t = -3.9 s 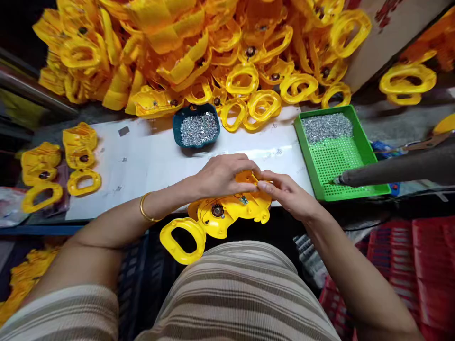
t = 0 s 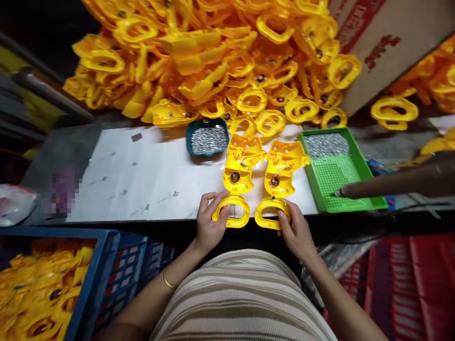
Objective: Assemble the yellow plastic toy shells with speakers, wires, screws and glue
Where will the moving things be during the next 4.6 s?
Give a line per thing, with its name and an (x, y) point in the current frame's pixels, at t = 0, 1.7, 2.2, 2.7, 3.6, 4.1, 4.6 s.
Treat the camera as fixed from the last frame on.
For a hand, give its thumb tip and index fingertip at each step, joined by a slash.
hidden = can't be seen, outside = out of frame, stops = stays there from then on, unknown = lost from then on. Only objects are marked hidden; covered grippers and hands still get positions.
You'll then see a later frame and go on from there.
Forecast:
yellow plastic toy shell: (277, 182) (283, 190) (280, 185) stops
small round speaker with wires: (274, 181) hidden (288, 186) (287, 184) (275, 186) stops
left hand: (226, 203)/(226, 192) (279, 182)/(276, 189) (277, 184)/(273, 186) (280, 178)/(274, 182) (269, 187)/(272, 166) (270, 187)/(274, 173) (268, 179)/(267, 165)
right hand: (277, 211)/(275, 197) (286, 202)/(281, 196) (294, 196)/(291, 188) (285, 189)/(285, 183) (272, 187)/(277, 186) (279, 190)/(275, 185) (280, 191)/(278, 184)

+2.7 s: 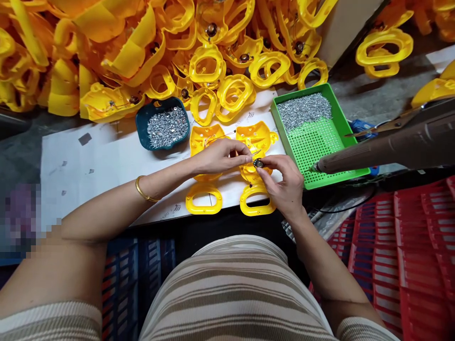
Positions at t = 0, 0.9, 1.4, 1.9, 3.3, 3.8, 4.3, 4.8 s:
left hand: (252, 157)/(248, 162) (245, 168)/(247, 143) (248, 167)/(252, 150) (241, 160)/(240, 143) (255, 178)/(252, 178) (244, 191)/(247, 197) (246, 193)/(249, 185) (247, 195)/(242, 176)
right hand: (260, 168)/(260, 161) (250, 167)/(256, 164) (257, 169)/(254, 164) (259, 169)/(257, 162) (252, 177)/(251, 172) (242, 187)/(245, 183) (245, 189)/(249, 181) (263, 174)/(261, 173)

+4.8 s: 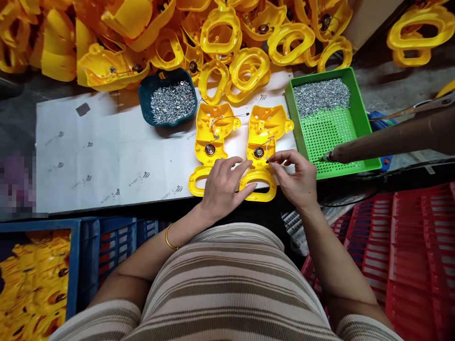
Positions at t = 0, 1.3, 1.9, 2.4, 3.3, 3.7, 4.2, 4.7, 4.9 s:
small round speaker with wires: (210, 150) (210, 150) (210, 150) (210, 150) (216, 147) (217, 151) (217, 157) stops
left hand: (254, 182)/(250, 162) (252, 180)/(252, 151) (249, 146)/(248, 144) (209, 141)/(209, 135) (211, 141)/(212, 139) (216, 143)/(215, 139) (217, 150)/(215, 147) (200, 144)/(197, 135) (207, 158)/(194, 133)
right hand: (272, 162)/(270, 160) (263, 187)/(254, 171) (273, 182)/(263, 172) (230, 160)/(223, 156) (217, 152)/(220, 142) (221, 153)/(223, 150) (219, 162)/(219, 151) stops

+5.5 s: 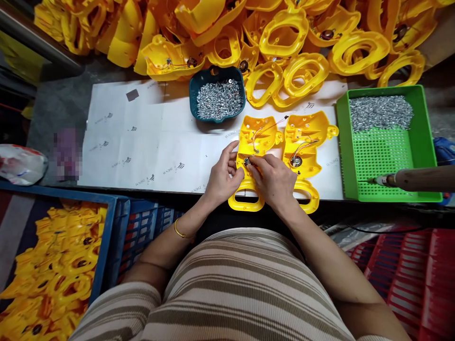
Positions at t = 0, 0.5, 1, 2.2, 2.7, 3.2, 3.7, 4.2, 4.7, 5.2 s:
left hand: (242, 169)/(239, 139) (247, 169)/(240, 138) (247, 169)/(239, 139) (253, 149)/(256, 147) (249, 187)/(233, 159) (243, 183)/(237, 186) (242, 182)/(238, 187) (239, 164)/(230, 161) (250, 160)/(239, 144) (242, 156)/(241, 157)
right hand: (250, 164)/(251, 160) (252, 167)/(252, 164) (279, 151)/(277, 144) (266, 153)/(265, 152) (255, 175)/(251, 175) (251, 177)/(253, 179) (250, 188)/(248, 177) (258, 186)/(252, 169) (260, 146)/(254, 145) (253, 151)/(251, 152)

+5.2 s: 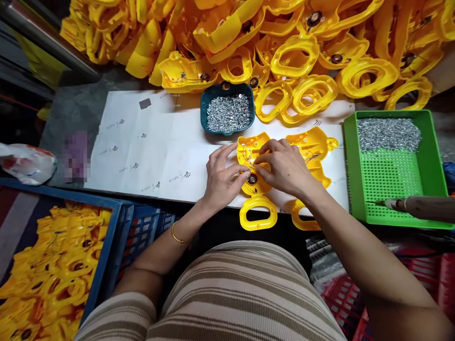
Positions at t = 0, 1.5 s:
left hand: (247, 170)/(246, 171) (257, 160)/(258, 156)
right hand: (257, 164)/(256, 165) (265, 157)/(261, 156)

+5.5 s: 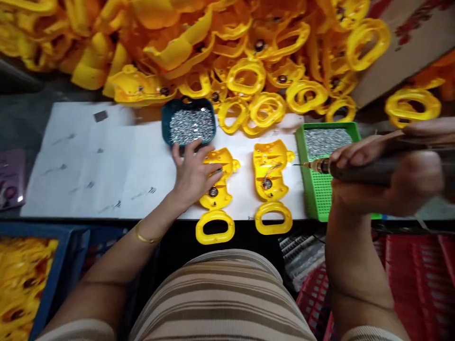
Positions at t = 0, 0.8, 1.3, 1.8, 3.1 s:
yellow plastic toy shell: (271, 184) (271, 184) (271, 184) (271, 184) (263, 190)
yellow plastic toy shell: (215, 192) (210, 193) (209, 193) (209, 200) (209, 200)
grey electric screwdriver: (391, 169) (270, 137) (345, 157) (454, 186) outside
left hand: (221, 171)/(220, 168) (224, 170)/(220, 172) (223, 169)/(220, 170) (218, 176)/(221, 171) (268, 166)/(268, 168)
right hand: (408, 152)/(388, 135) (223, 154)/(221, 137) unknown

